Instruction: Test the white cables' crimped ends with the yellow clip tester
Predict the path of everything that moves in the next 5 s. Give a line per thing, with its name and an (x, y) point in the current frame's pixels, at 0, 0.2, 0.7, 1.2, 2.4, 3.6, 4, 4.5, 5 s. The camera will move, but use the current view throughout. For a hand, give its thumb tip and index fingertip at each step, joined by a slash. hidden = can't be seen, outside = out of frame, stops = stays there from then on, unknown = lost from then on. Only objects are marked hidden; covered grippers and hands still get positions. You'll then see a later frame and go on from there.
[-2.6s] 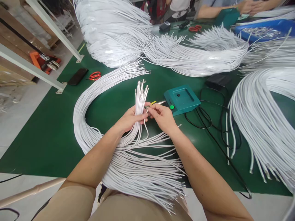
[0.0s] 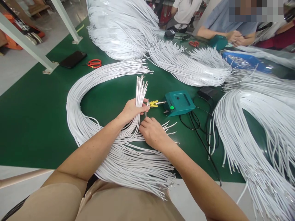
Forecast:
right hand: (142, 129)/(142, 132) (141, 140)/(143, 144) (148, 102)/(150, 104) (153, 96)/(154, 105) (156, 102)/(154, 100) (165, 98)/(165, 91) (149, 113)/(148, 112) (143, 134)/(147, 138) (149, 99)/(149, 101)

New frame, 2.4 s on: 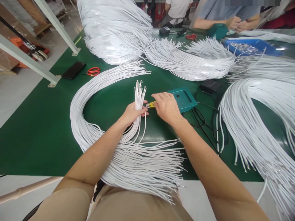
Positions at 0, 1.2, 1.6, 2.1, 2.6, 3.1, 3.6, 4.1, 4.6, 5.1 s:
left hand: (149, 109)/(147, 102) (148, 111)/(146, 104) (146, 108)/(143, 99) (147, 105)/(146, 103) (148, 107)/(143, 105) (148, 107)/(141, 105) (147, 107)/(141, 105) (148, 106)/(145, 100) stops
right hand: (154, 103)/(152, 101) (164, 98)/(163, 90) (148, 114)/(147, 114) (144, 136)/(149, 140) (146, 100)/(146, 103) (146, 95)/(146, 103) (149, 96)/(147, 103) (148, 100)/(147, 103) (150, 104)/(150, 105) (159, 104)/(155, 103)

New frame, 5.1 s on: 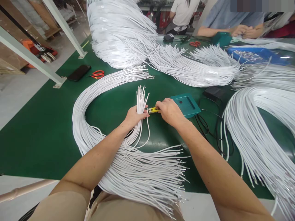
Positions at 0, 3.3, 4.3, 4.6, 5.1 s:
bundle of white cables: (140, 110) (160, 140) (167, 146) (162, 139) (153, 135)
yellow test clip: (153, 110) (163, 121) stops
left hand: (149, 115)/(147, 106) (169, 152)/(165, 143) (170, 158)/(168, 153) (171, 150)/(167, 144) (168, 144)/(160, 138)
right hand: (161, 109)/(157, 108) (176, 205)/(172, 194) (180, 177)/(175, 174) (195, 161)/(189, 163) (178, 147)/(174, 142)

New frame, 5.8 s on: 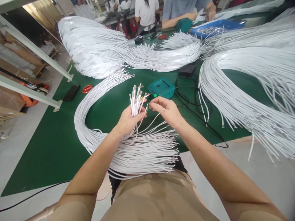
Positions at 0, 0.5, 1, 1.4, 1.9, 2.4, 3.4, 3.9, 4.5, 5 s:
bundle of white cables: (135, 111) (130, 104) (128, 104) (130, 105) (126, 104) (124, 103) (125, 103) stops
left hand: (146, 113)/(144, 101) (138, 105)/(137, 97) (136, 104)/(133, 98) (137, 106)/(134, 101) (135, 105)/(132, 100) (134, 104)/(130, 98) (133, 103)/(131, 102) (137, 106)/(133, 104) (137, 106)/(131, 104) (137, 104)/(131, 103)
right hand: (151, 106)/(149, 107) (142, 98)/(143, 100) (144, 98)/(143, 99) (144, 96)/(143, 98) (147, 88)/(146, 83) (131, 118)/(131, 119) (132, 103)/(136, 107) (135, 96)/(135, 99) stops

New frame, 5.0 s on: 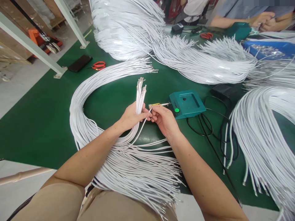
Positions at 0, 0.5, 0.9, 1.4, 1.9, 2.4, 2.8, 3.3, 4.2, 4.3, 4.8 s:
left hand: (151, 114)/(144, 109) (151, 114)/(145, 109) (149, 114)/(148, 103) (150, 114)/(150, 105) (149, 113)/(149, 102) (150, 112)/(150, 100) (150, 113)/(150, 101) (151, 112)/(152, 103) (149, 112)/(149, 105) (149, 112)/(149, 105) (148, 110)/(146, 106)
right hand: (153, 106)/(154, 110) (155, 104)/(150, 108) (152, 105)/(150, 108) (151, 108)/(150, 111) (155, 102)/(150, 108) (151, 107)/(151, 108) (157, 101)/(151, 107) (159, 104)/(157, 103) (163, 103)/(162, 99) (169, 98)/(170, 89) (140, 124)/(141, 126)

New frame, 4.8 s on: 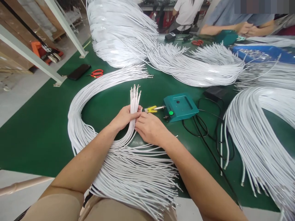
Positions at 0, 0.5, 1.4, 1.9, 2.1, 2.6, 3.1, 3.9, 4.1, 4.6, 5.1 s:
left hand: (143, 113)/(141, 110) (143, 113)/(143, 105) (144, 113)/(143, 106) (144, 114)/(143, 108) (145, 114)/(143, 109) (142, 112)/(141, 105) (143, 112)/(143, 107) (147, 117)/(140, 114) (147, 117)/(140, 114) (149, 118)/(142, 116) (146, 116)/(144, 106)
right hand: (136, 127)/(137, 129) (149, 107)/(145, 109) (156, 108)/(154, 109) (157, 108)/(154, 106) (156, 109)/(154, 105) (151, 112)/(149, 108) (144, 125)/(146, 132) (147, 107)/(147, 110) (148, 107)/(150, 113) (150, 104)/(149, 112) (148, 107)/(146, 108)

